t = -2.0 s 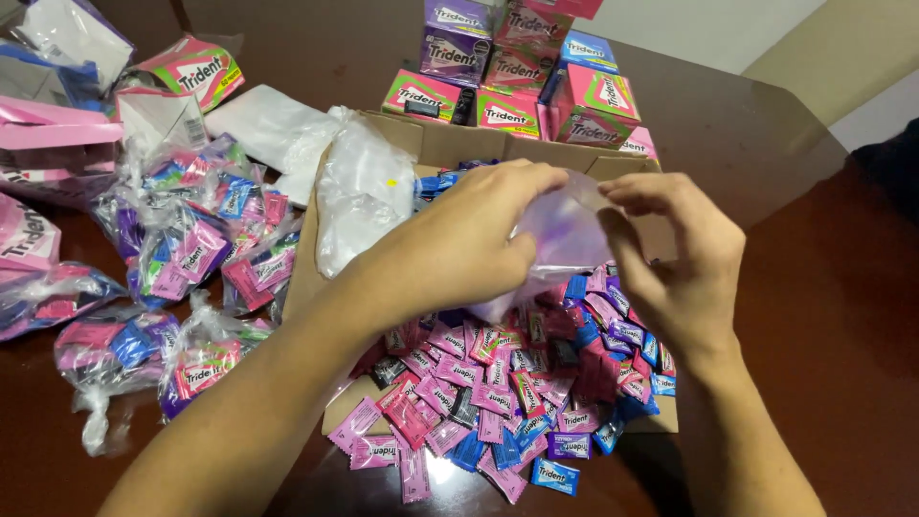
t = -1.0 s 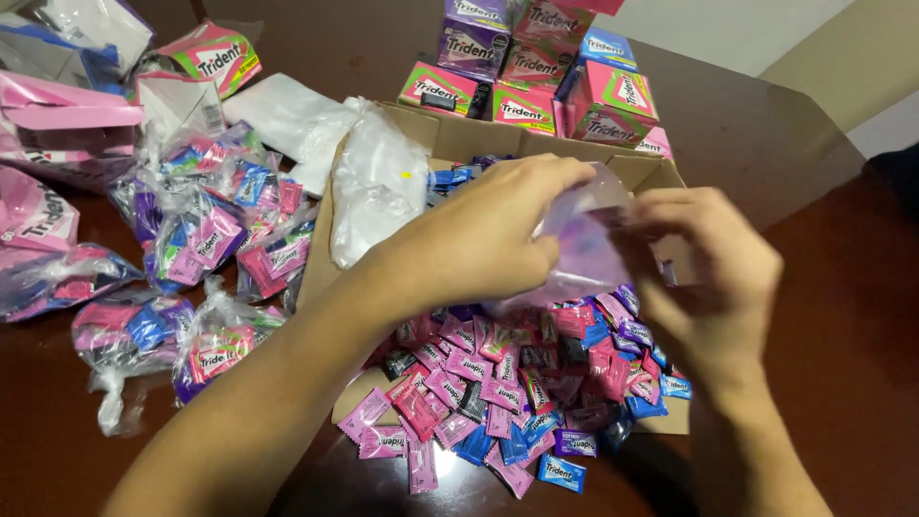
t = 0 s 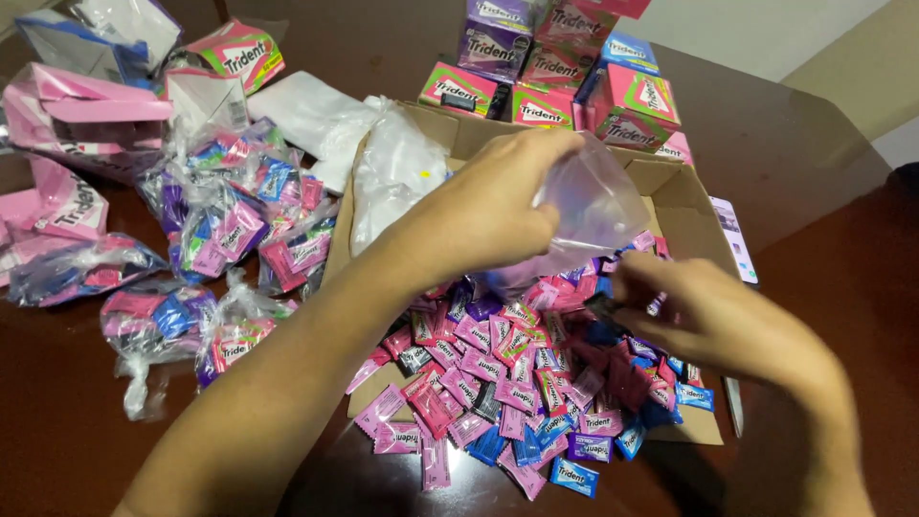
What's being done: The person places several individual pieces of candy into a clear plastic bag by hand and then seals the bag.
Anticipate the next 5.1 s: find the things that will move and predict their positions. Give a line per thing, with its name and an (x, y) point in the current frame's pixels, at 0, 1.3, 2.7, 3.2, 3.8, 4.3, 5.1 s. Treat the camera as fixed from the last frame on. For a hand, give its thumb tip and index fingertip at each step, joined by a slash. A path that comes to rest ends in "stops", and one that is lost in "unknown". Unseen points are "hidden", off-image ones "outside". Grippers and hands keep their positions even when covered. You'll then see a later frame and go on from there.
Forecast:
clear plastic bag: (582, 215) (570, 212) (580, 228) (564, 217) (558, 208) (568, 209) (584, 232)
black gum packet: (485, 402) (485, 402) (638, 268) hidden hidden hidden hidden
left hand: (541, 204)/(583, 141) (523, 196)/(573, 139) (551, 227)/(599, 162) (518, 203)/(577, 146) (525, 198)/(579, 138) (533, 199)/(585, 138) (541, 219)/(594, 153)
right hand: (614, 318)/(633, 312) (533, 378)/(490, 367) (623, 275)/(638, 258) (537, 352)/(533, 337) (515, 363)/(499, 338) (521, 356)/(508, 337) (606, 255)/(596, 229)

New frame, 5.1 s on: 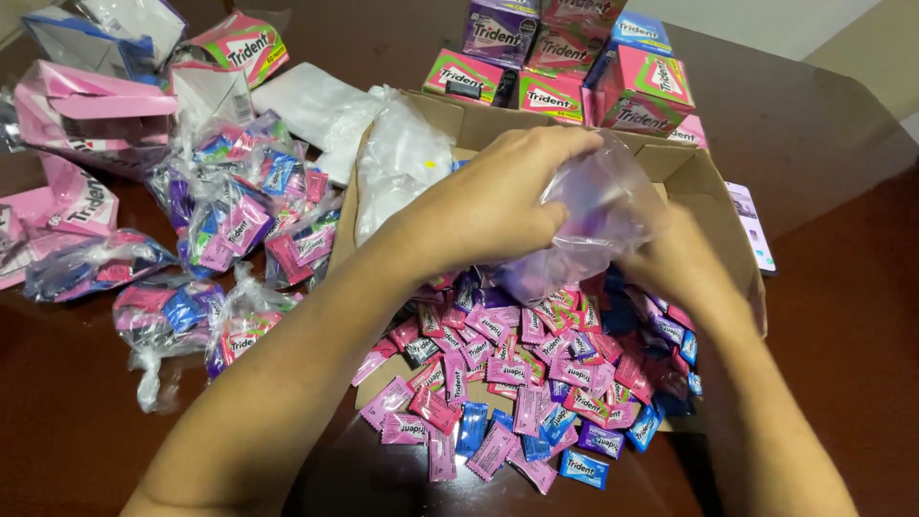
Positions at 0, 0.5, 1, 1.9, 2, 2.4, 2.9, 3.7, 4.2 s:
clear plastic bag: (589, 218) (593, 214) (586, 212) (558, 173) (561, 175) (563, 178) (560, 173) (558, 164) (549, 163)
left hand: (544, 206)/(598, 136) (553, 203)/(595, 132) (540, 190)/(595, 127) (518, 155)/(558, 78) (526, 159)/(570, 89) (523, 161)/(566, 91) (524, 153)/(564, 82) (525, 142)/(562, 68) (518, 137)/(558, 64)
right hand: (613, 243)/(603, 216) (675, 207)/(647, 181) (668, 175)/(692, 145) (578, 203)/(585, 172) (572, 199)/(578, 175) (574, 200)/(573, 179) (558, 206)/(570, 177) (569, 204)/(575, 198) (554, 208)/(565, 166)

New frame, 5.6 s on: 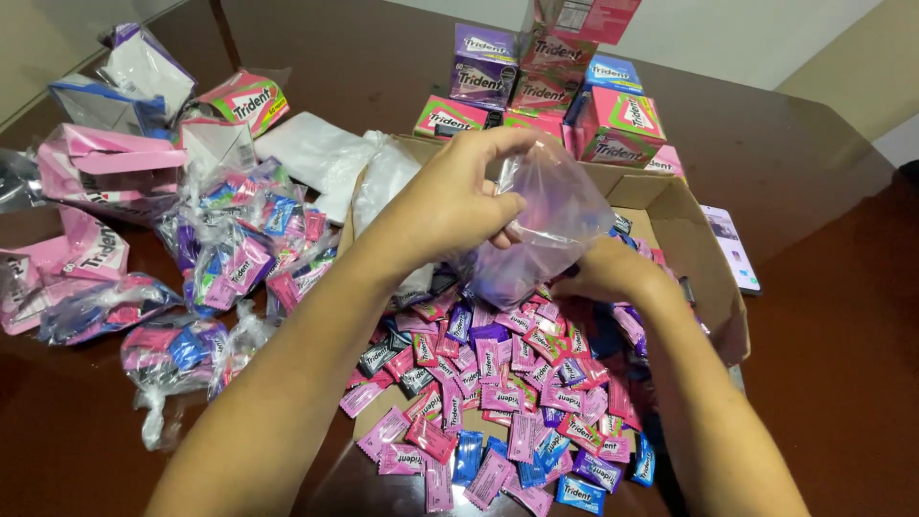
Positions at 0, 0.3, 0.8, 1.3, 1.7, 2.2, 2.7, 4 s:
clear plastic bag: (543, 223) (541, 218) (542, 238) (531, 217) (534, 218) (532, 217) (526, 236) (546, 271)
left hand: (512, 199)/(543, 145) (522, 194)/(539, 136) (532, 219)/(568, 155) (513, 192)/(532, 132) (510, 191)/(533, 133) (510, 191)/(528, 132) (515, 201)/(552, 137) (578, 206)/(586, 186)
right hand: (549, 292)/(558, 263) (544, 255)/(550, 245) (580, 188)/(575, 175) (539, 281)/(548, 264) (530, 298)/(530, 263) (543, 276)/(528, 245) (557, 255)/(545, 204) (549, 259)/(545, 245)

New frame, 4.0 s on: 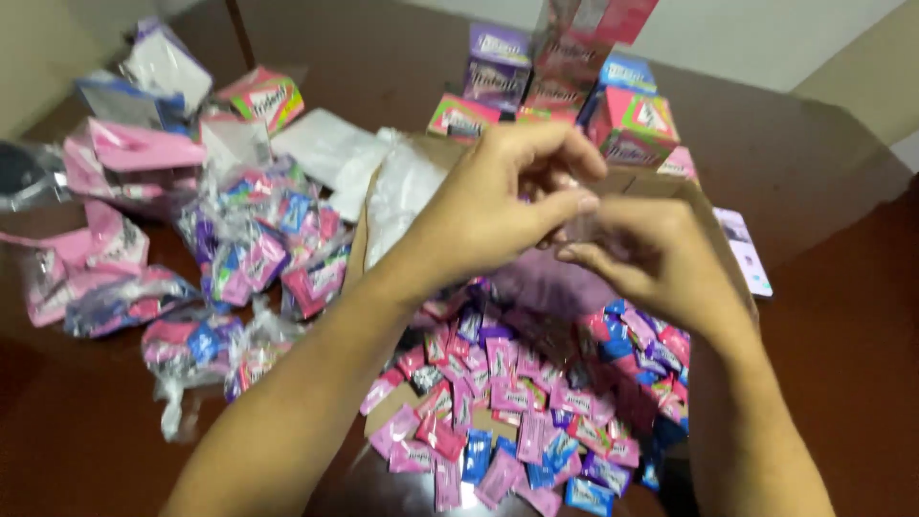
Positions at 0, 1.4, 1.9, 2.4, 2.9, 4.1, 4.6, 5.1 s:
clear plastic bag: (557, 266) (579, 237) (554, 237) (533, 240) (562, 234) (561, 235) (562, 231) (577, 236)
left hand: (590, 200)/(598, 180) (563, 277)/(531, 268) (572, 205)/(569, 205) (552, 199)/(543, 180) (530, 222)/(582, 187) (559, 210)/(550, 209) (581, 198)/(578, 197) (580, 224)/(582, 222)
right hand: (560, 254)/(556, 240) (611, 200)/(623, 236) (616, 193)/(595, 171) (572, 259)/(569, 266) (585, 210)/(570, 208) (577, 220)/(599, 197) (584, 212)/(578, 199) (625, 195)/(620, 196)

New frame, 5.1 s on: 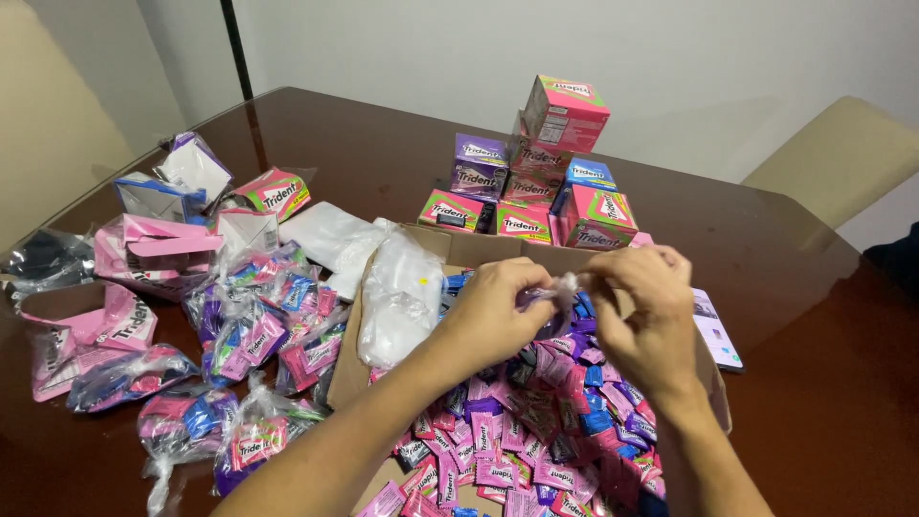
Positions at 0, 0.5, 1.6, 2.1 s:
clear plastic bag: (549, 313) (555, 296) (487, 374) (263, 389)
left hand: (551, 302)/(552, 301) (560, 266)/(550, 286) (464, 338)/(458, 338) (238, 390)/(236, 356)
right hand: (585, 279)/(581, 279) (546, 299)/(540, 297) (516, 352)/(513, 320) (295, 371)/(244, 344)

